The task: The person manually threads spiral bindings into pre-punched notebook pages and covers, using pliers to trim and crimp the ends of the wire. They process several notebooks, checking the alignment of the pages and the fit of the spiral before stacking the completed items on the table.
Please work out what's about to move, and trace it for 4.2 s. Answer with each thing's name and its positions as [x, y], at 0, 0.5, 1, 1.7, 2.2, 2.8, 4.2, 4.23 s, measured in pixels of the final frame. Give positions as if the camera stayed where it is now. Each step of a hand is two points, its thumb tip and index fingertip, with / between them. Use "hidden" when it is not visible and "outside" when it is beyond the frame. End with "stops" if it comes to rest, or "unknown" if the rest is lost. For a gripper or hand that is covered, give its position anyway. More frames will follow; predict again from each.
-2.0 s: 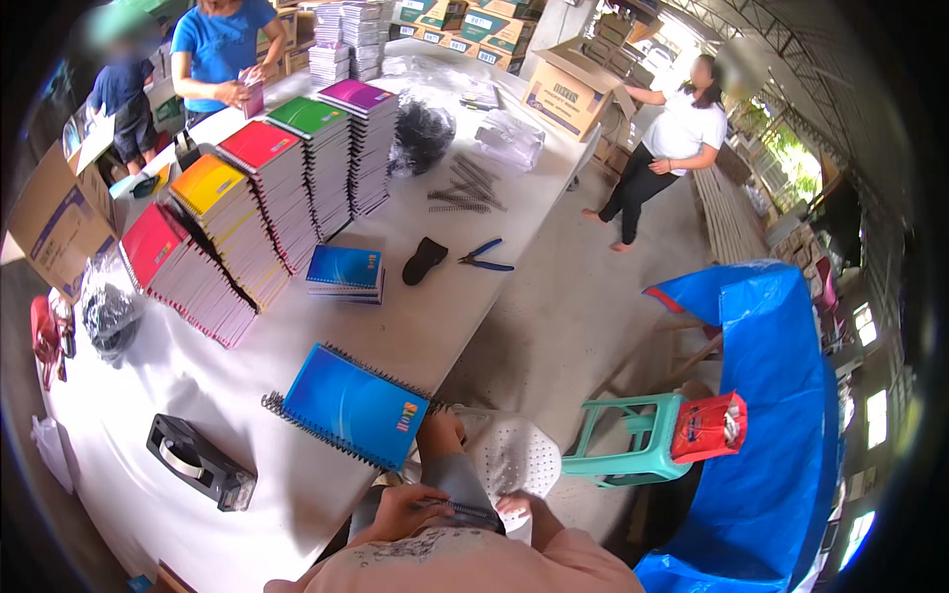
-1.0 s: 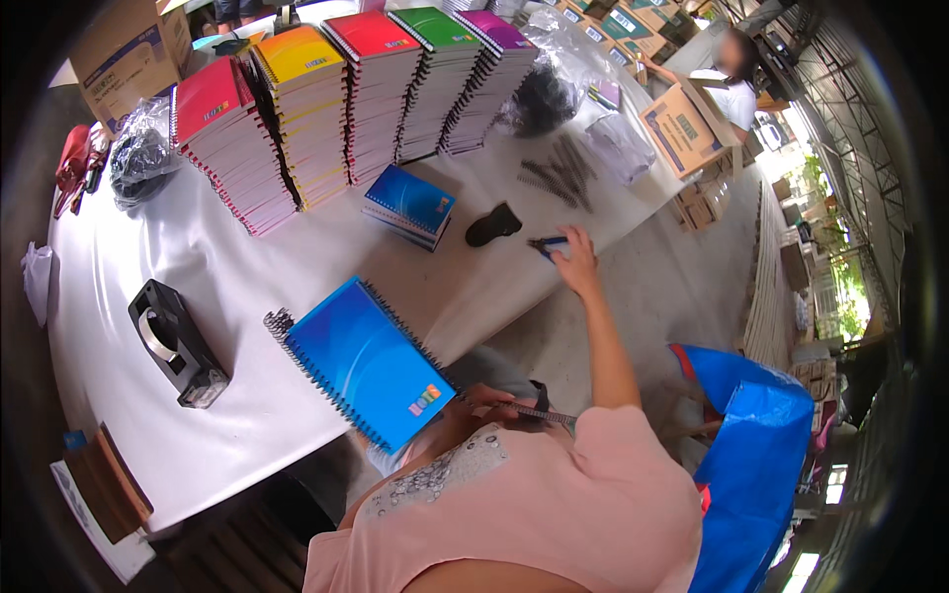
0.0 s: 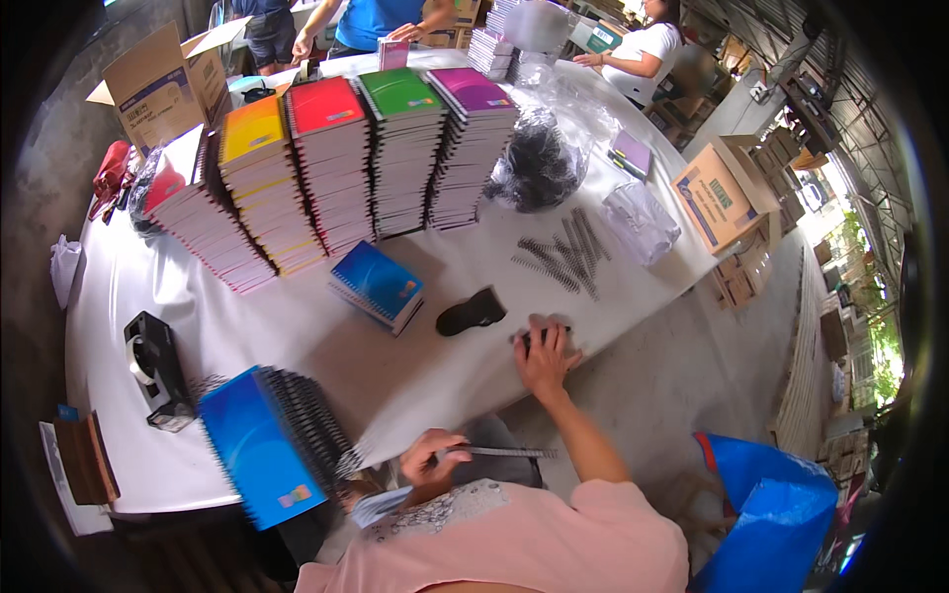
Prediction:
blue-handled pliers: [526, 339] [532, 348] [532, 348] [532, 348] [540, 350] [496, 423] hidden hidden
blue notebook: [489, 454] [434, 361] [461, 353] [463, 366] [453, 369] [447, 369] [240, 440] [245, 434]
left hand: [466, 448]/[458, 439] [397, 371]/[388, 365] [444, 365]/[428, 356] [443, 382]/[430, 369] [445, 386]/[429, 376] [450, 401]/[449, 391] [214, 490]/[186, 452] [221, 487]/[192, 450]
right hand: [518, 343]/[534, 324] [513, 276]/[507, 263] [547, 255]/[534, 238] [495, 297]/[480, 275] [526, 363]/[524, 336] [492, 428]/[483, 400] [229, 395]/[207, 301] [230, 394]/[212, 307]

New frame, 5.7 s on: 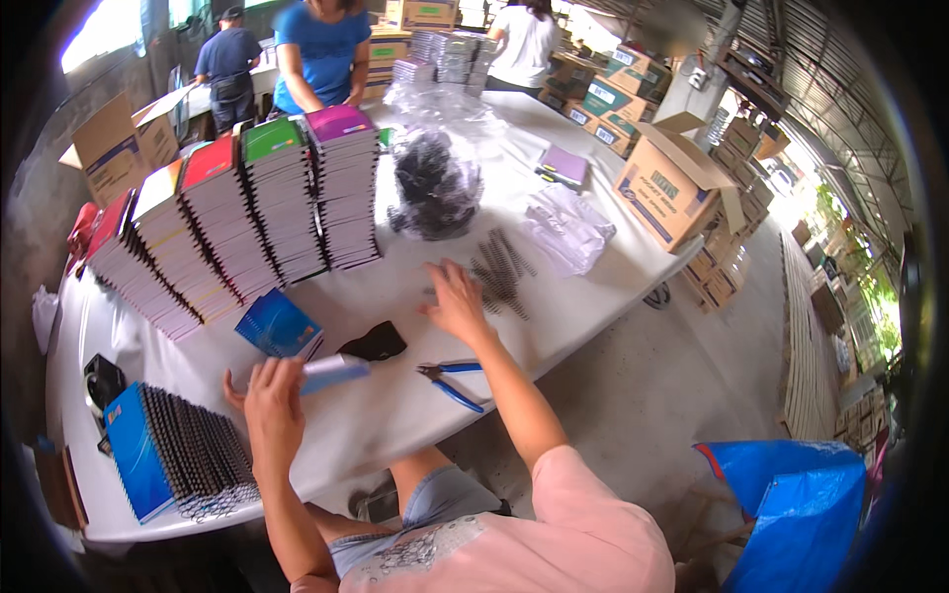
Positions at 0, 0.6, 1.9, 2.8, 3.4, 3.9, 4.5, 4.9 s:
black rubber pad: [374, 342] [374, 342] [374, 342] [374, 342] [381, 380] [394, 375] [345, 363] [332, 374]
blue notebook: [323, 374] [338, 399] [330, 408] [333, 410] [334, 407] [331, 410] [339, 408] [342, 407]
black spiral coil: hidden hidden [390, 384] [414, 404] [405, 408] [389, 404] [359, 403] [351, 401]
left hand: [288, 386]/[297, 371] [360, 394]/[321, 388] [378, 400]/[345, 397] [369, 410]/[341, 403] [370, 414]/[338, 405] [363, 413]/[325, 402] [361, 412]/[298, 388] [358, 411]/[297, 391]
right hand: [403, 321]/[409, 277] [427, 267]/[410, 252] [388, 391]/[383, 384] [385, 382]/[368, 373] [388, 387]/[372, 384] [378, 383]/[357, 381] [354, 375]/[337, 373] [340, 379]/[323, 373]

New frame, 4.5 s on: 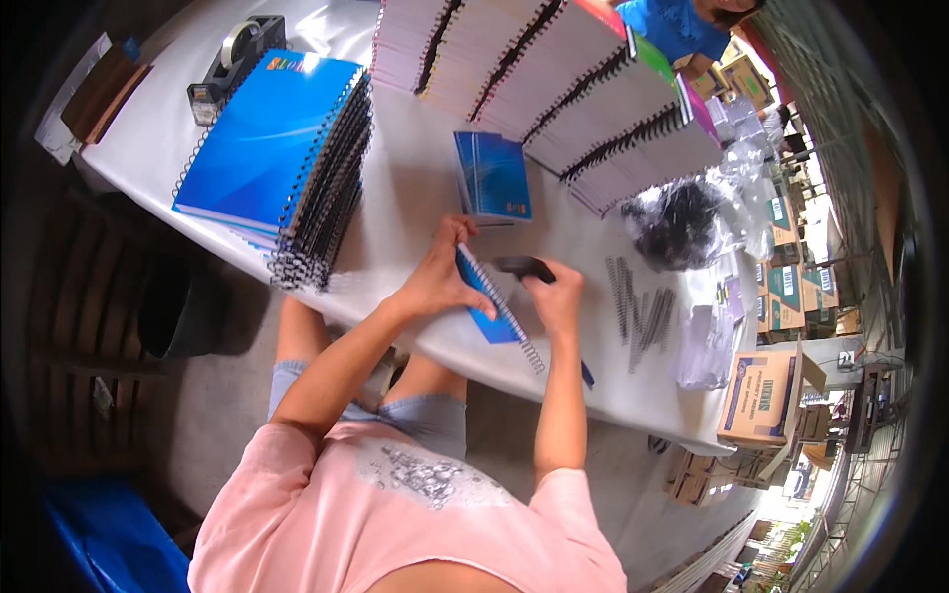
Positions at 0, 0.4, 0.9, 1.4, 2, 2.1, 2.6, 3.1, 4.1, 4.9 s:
blue-handled pliers: [586, 374] [586, 374] [564, 362] [531, 347] [566, 342] [568, 344] [579, 355] [594, 370] stops
black rubber pad: [522, 268] [501, 263] [527, 247] stops
blue notebook: [485, 296] [486, 298] [507, 281] [517, 267] [543, 289] [560, 324] [256, 111] [259, 132] stops
blue notebook: [501, 176] [501, 176] [501, 176] [501, 176] [501, 176] [501, 176] [503, 176] [505, 175] [454, 284] [464, 278]
black spiral coil: [504, 311] [497, 302] [519, 273] [527, 269] [544, 251] [564, 283] [222, 88] [210, 116] stops
left hand: [491, 316]/[461, 241] [488, 312]/[456, 242] [489, 269]/[457, 206] [490, 285]/[467, 231] [475, 266]/[448, 210] [466, 292]/[458, 244] [181, 169]/[179, 122] [154, 462]/[105, 406] [495, 319]/[470, 280] [502, 316]/[480, 283]
right hand: [517, 284]/[508, 268] [504, 274]/[497, 254] [544, 371]/[575, 349] [503, 353]/[519, 318] [544, 338]/[572, 313] [562, 326]/[591, 284] [333, 39]/[351, 11] [506, 185]/[527, 182] [599, 268]/[600, 241] [521, 319]/[522, 303]

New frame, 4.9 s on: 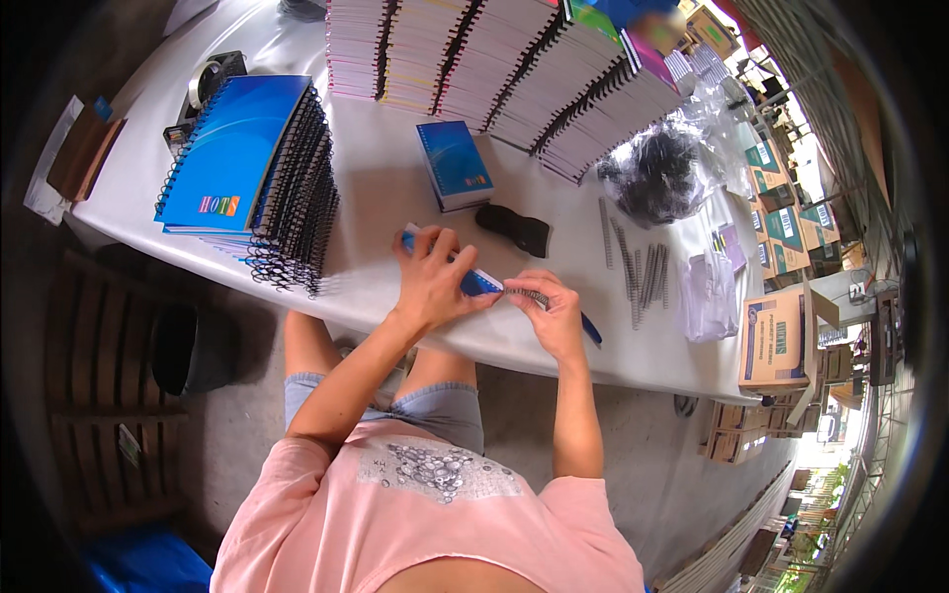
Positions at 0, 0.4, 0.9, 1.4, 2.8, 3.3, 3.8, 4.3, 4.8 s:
blue-handled pliers: [590, 329] [590, 329] [590, 329] [590, 329] [590, 329] [590, 329] [517, 301] [502, 301] [538, 305]
black rubber pad: [513, 228] [513, 228] [511, 224] [523, 285] [460, 258] [521, 213] stops
blue notebook: [452, 264] [454, 267] [455, 273] [458, 275] [455, 274] [468, 274] [470, 251] [472, 248] [492, 242]
black spiral coil: [523, 294] [514, 295] [517, 300] [521, 311] [487, 293] [481, 264] [488, 244] [487, 242] [498, 226]
left hand: [493, 294]/[466, 264] [495, 304]/[465, 273] [492, 302]/[468, 270] [492, 305]/[466, 274] [474, 296]/[430, 234] [458, 258]/[431, 230] [464, 257]/[408, 197] [459, 261]/[408, 198] [467, 250]/[417, 200]
right hand: [512, 293]/[510, 278] [515, 286]/[513, 264] [532, 245]/[522, 219] [521, 288]/[504, 280] [483, 256]/[469, 240] [556, 269]/[581, 235] [509, 319]/[521, 281] [489, 319]/[495, 280] [531, 322]/[537, 291]

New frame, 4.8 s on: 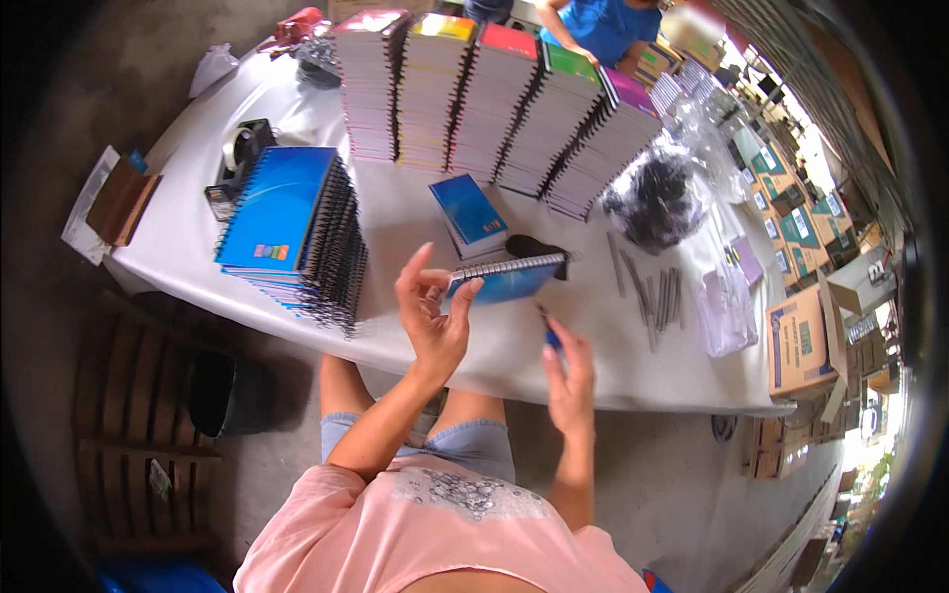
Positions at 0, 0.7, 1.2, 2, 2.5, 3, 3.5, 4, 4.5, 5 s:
blue-handled pliers: [550, 334] hidden hidden [578, 356] stops
black rubber pad: [537, 251] [537, 251] [537, 251] [537, 251] [537, 251] [537, 251] [537, 251] [537, 251] [539, 293] [522, 360]
blue notebook: [504, 280] [343, 104] [281, 204] stops
blue notebook: [469, 211] [469, 211] [469, 211] [484, 190] [477, 306] [465, 305] stops
black spiral coil: [507, 265] [326, 80] [240, 202] stops
black spiral coil: hidden hidden hidden hidden [612, 249] [538, 321] [527, 321] [529, 321] [532, 349] [514, 357]
left hand: [482, 289]/[435, 247] [223, 245]/[184, 214] [279, 269]/[223, 221] [460, 300]/[447, 268] [481, 320]/[473, 302] [517, 332]/[490, 303] [508, 331]/[488, 303] [507, 332]/[481, 302] [505, 338]/[478, 305] [505, 338]/[478, 310]
right hand: [548, 352]/[553, 324] [406, 51]/[403, 18] [312, 185]/[237, 144] [504, 210]/[519, 208] [608, 259]/[622, 245] [549, 318]/[543, 304] [528, 319]/[522, 313] [527, 319]/[526, 306] [563, 279]/[552, 256] [568, 332]/[552, 317]

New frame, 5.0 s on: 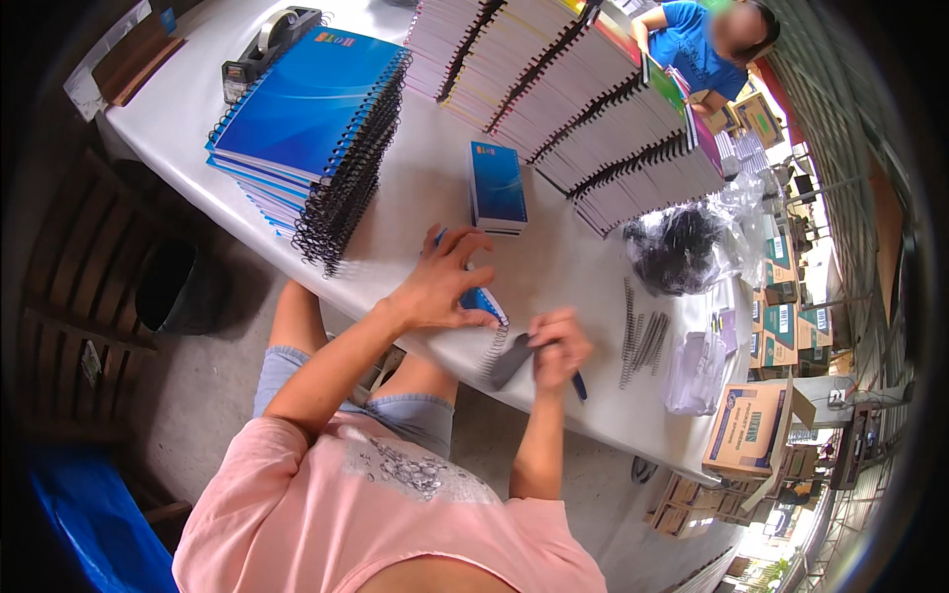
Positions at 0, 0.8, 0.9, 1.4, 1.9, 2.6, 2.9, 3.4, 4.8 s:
blue-handled pliers: [578, 384] [578, 384] [578, 384] [578, 384] [578, 384] [578, 384] [578, 384] [519, 336] hidden
black rubber pad: [510, 360] [511, 331] [543, 334] [498, 313] [497, 267] [491, 255] [499, 265] stops
blue notebook: [472, 289] [466, 295] [468, 299] [461, 290] [472, 293] [476, 295] [475, 287] [485, 270] [330, 99]
black spiral coil: [495, 350] [518, 365] [512, 349] [496, 348] [491, 305] [487, 298] [496, 276] [511, 265] [280, 79]
left hand: [492, 326]/[472, 288] [485, 334]/[465, 290] [484, 336]/[463, 290] [478, 317]/[462, 273] [478, 317]/[456, 248] [478, 308]/[448, 243] [464, 266]/[449, 231] [478, 280]/[452, 219] [244, 112]/[229, 73]
right hand: [561, 345]/[549, 324] [515, 331]/[513, 317] [515, 332]/[520, 315] [516, 298]/[511, 280] [508, 277]/[499, 263] [495, 269]/[493, 252] [545, 337]/[585, 314] [505, 348]/[525, 315] [378, 49]/[396, 14]

